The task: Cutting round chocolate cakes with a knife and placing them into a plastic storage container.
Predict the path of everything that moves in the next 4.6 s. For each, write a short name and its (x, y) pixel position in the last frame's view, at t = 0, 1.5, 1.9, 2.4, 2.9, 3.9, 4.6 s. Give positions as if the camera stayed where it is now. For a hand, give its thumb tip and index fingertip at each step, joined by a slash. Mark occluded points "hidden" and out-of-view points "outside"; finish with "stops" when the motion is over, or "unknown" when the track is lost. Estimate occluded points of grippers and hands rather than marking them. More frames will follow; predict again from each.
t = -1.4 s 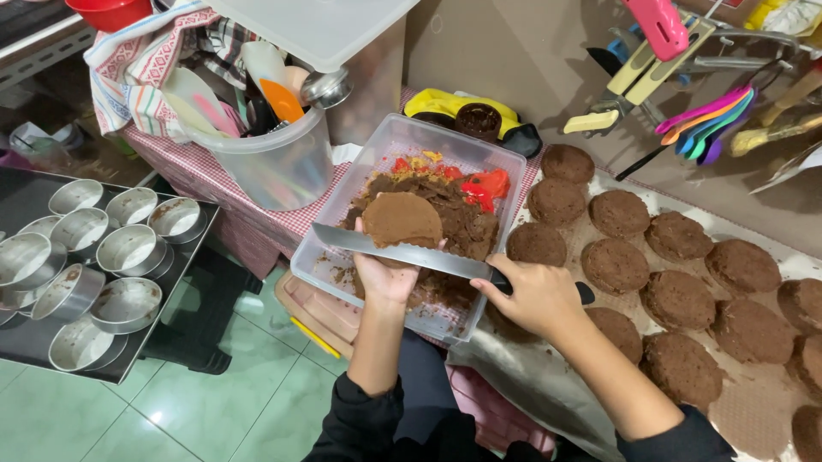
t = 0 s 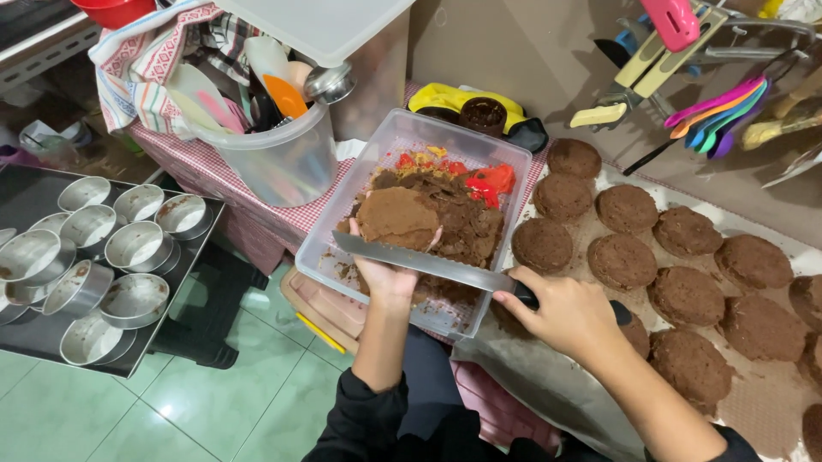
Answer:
long serrated knife with black handle: (475, 276) (433, 260) (430, 246) (458, 222) (444, 268) (440, 250) (433, 220)
round chocolate cake: (397, 218) (380, 221) (377, 221) (366, 224) (368, 224) (367, 229) (378, 225)
left hand: (349, 218)/(384, 194) (342, 228)/(359, 212) (340, 231)/(357, 209) (320, 228)/(341, 205) (324, 236)/(340, 209) (325, 231)/(346, 206) (334, 226)/(356, 205)
right hand: (507, 296)/(514, 281) (441, 280)/(462, 272) (434, 262)/(457, 258) (481, 221)/(467, 257) (469, 292)/(482, 281) (451, 274)/(473, 263) (441, 238)/(459, 239)

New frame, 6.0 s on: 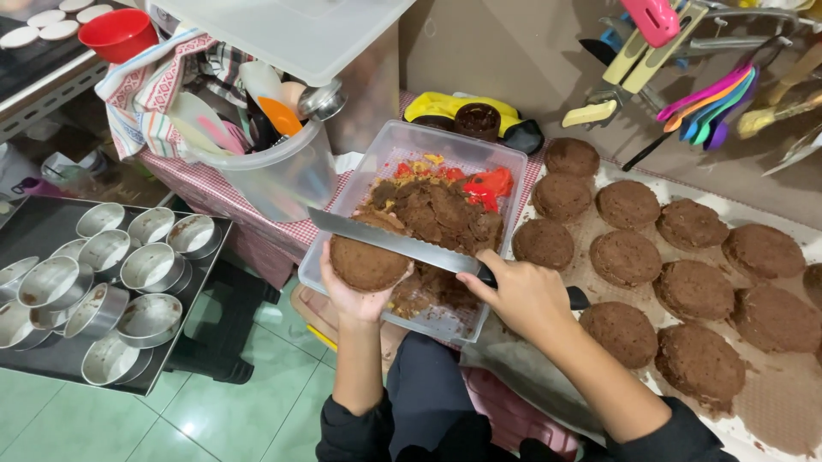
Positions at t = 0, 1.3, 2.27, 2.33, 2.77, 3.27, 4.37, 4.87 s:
long serrated knife with black handle: (443, 258) (457, 242) (475, 293) (463, 290) (467, 251) (414, 241) (439, 252) (439, 252)
round chocolate cake: (369, 254) (366, 244) (286, 270) (283, 268) (280, 264) (341, 213) (788, 389) (791, 382)
left hand: (328, 239)/(365, 225) (322, 229)/(350, 221) (247, 268)/(265, 261) (245, 269)/(263, 261) (238, 271)/(257, 255) (302, 208)/(331, 194) (796, 434)/outside outside
right hand: (468, 281)/(484, 266) (468, 264)/(477, 251) (500, 318)/(498, 310) (480, 317)/(478, 306) (487, 284)/(485, 274) (450, 267)/(445, 249) outside outside

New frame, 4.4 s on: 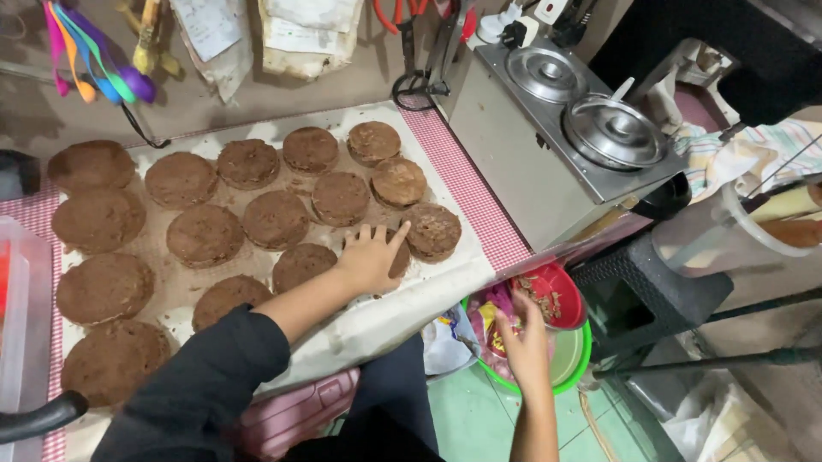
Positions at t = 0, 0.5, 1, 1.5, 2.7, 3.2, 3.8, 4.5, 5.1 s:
long serrated knife with black handle: (19, 426) (19, 426) (19, 426) (19, 426) (28, 350) (7, 387) (68, 416) (51, 420) (12, 442)
round chocolate cake with crusty top: (432, 231) (432, 225) (438, 225) (412, 199) outside outside outside outside outside
left hand: (400, 284)/(407, 223) (337, 272)/(296, 209) (239, 337)/(221, 284) (186, 363)/(229, 311) outside outside outside outside outside
right hand: (493, 310)/(511, 289) (415, 256)/(428, 203) (429, 228)/(454, 190) (422, 212)/(415, 174) (2, 394)/(36, 347) (20, 408)/(103, 380) (43, 449)/(123, 394) (30, 456)/(112, 392) outside/(79, 416)

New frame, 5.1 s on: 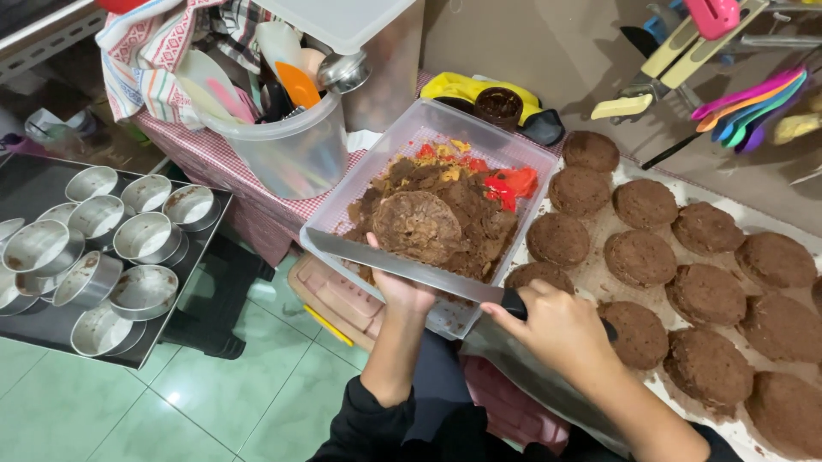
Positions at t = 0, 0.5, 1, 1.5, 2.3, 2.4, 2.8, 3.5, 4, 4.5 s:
long serrated knife with black handle: (460, 285) (486, 277) (511, 335) (481, 297) (450, 148) (445, 148) (428, 139) (469, 148) (449, 176) (474, 199)
round chocolate cake with crusty top: (416, 228) (401, 234) (397, 238) (402, 231) (421, 243) (420, 242) (415, 237) (384, 228) (412, 232) (414, 230)
left hand: (366, 236)/(417, 217) (345, 244)/(381, 203) (348, 257)/(372, 214) (358, 234)/(398, 219) (371, 239)/(390, 204) (368, 237)/(391, 205) (360, 233)/(393, 203) (342, 229)/(391, 206) (364, 212)/(416, 201) (367, 220)/(405, 207)
right hand: (487, 311)/(530, 317) (531, 310)/(533, 335) (555, 370)/(576, 365) (529, 325)/(554, 343) (450, 228)/(458, 215) (450, 226)/(455, 214) (442, 215)/(446, 206) (472, 213)/(484, 216) (437, 267)/(456, 251) (499, 244)/(485, 229)

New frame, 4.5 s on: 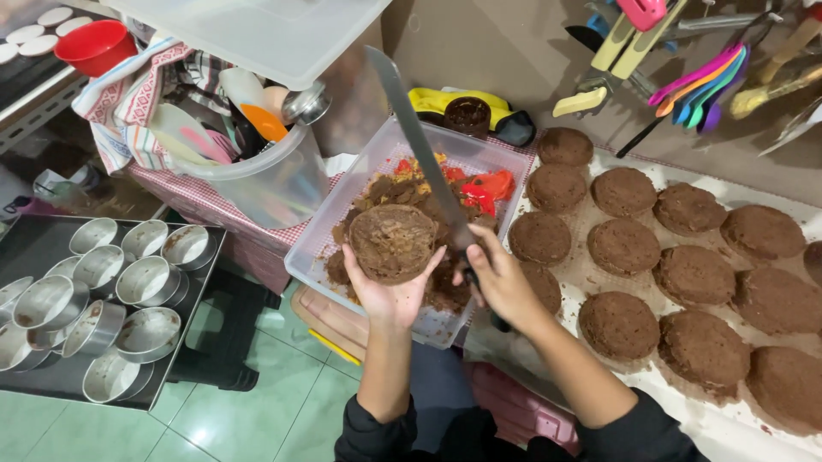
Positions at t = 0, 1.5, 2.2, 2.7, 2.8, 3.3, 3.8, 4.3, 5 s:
long serrated knife with black handle: (447, 205) (480, 285) (469, 281) (447, 278) (439, 277) (461, 277) (453, 251) (487, 302) (498, 272)
round chocolate cake with crusty top: (393, 243) (395, 249) (387, 245) (388, 242) (393, 241) (376, 241) (380, 246) (352, 253) (352, 256)
left hand: (344, 239)/(384, 220) (340, 248)/(388, 225) (341, 247)/(379, 222) (341, 246)/(379, 221) (345, 245)/(385, 220) (334, 247)/(371, 222) (335, 251)/(366, 227) (318, 284)/(303, 251) (311, 278)/(314, 239)
right hand: (476, 246)/(463, 233) (498, 293)/(526, 267) (485, 291)/(514, 266) (466, 288)/(495, 265) (462, 288)/(490, 265) (477, 286)/(505, 269) (484, 267)/(507, 265) (505, 315)/(529, 302) (515, 293)/(540, 282)

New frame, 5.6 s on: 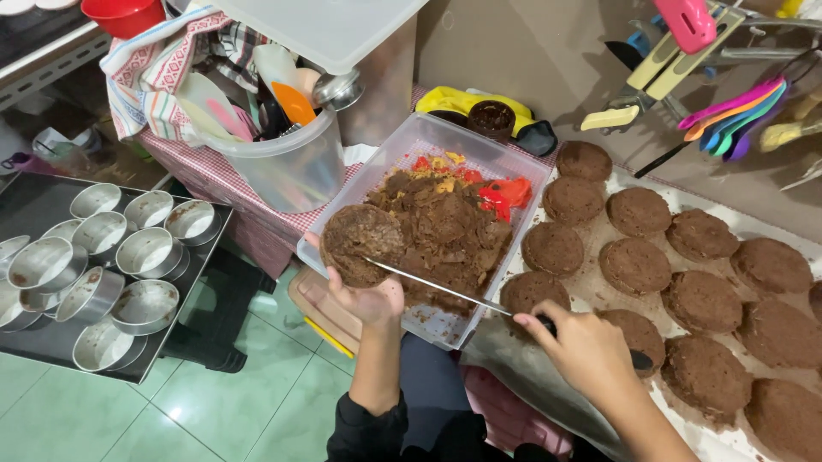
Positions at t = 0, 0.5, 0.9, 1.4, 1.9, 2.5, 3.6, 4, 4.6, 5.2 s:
long serrated knife with black handle: (498, 308) (515, 291) (520, 305) (499, 280) (471, 286) (429, 231) (441, 322) (443, 316) (427, 300) (445, 290)
round chocolate cake with crusty top: (363, 244) (380, 243) (379, 240) (375, 241) (371, 243) (385, 252) (375, 253) (379, 249) (393, 248) (391, 236)
left hand: (331, 267)/(312, 232) (339, 246)/(370, 217) (339, 241)/(362, 218) (332, 239)/(360, 221) (326, 240)/(351, 219) (338, 254)/(349, 218) (335, 271)/(330, 236) (339, 270)/(370, 242) (352, 263)/(348, 227) (352, 246)/(348, 216)
right hand: (522, 316)/(539, 319) (533, 307)/(549, 305) (531, 321)/(555, 308) (513, 295)/(524, 290) (494, 300)/(497, 300) (457, 277)/(449, 270) (473, 350)/(486, 327) (474, 343)/(488, 319) (459, 324)/(471, 304) (471, 312)/(484, 296)

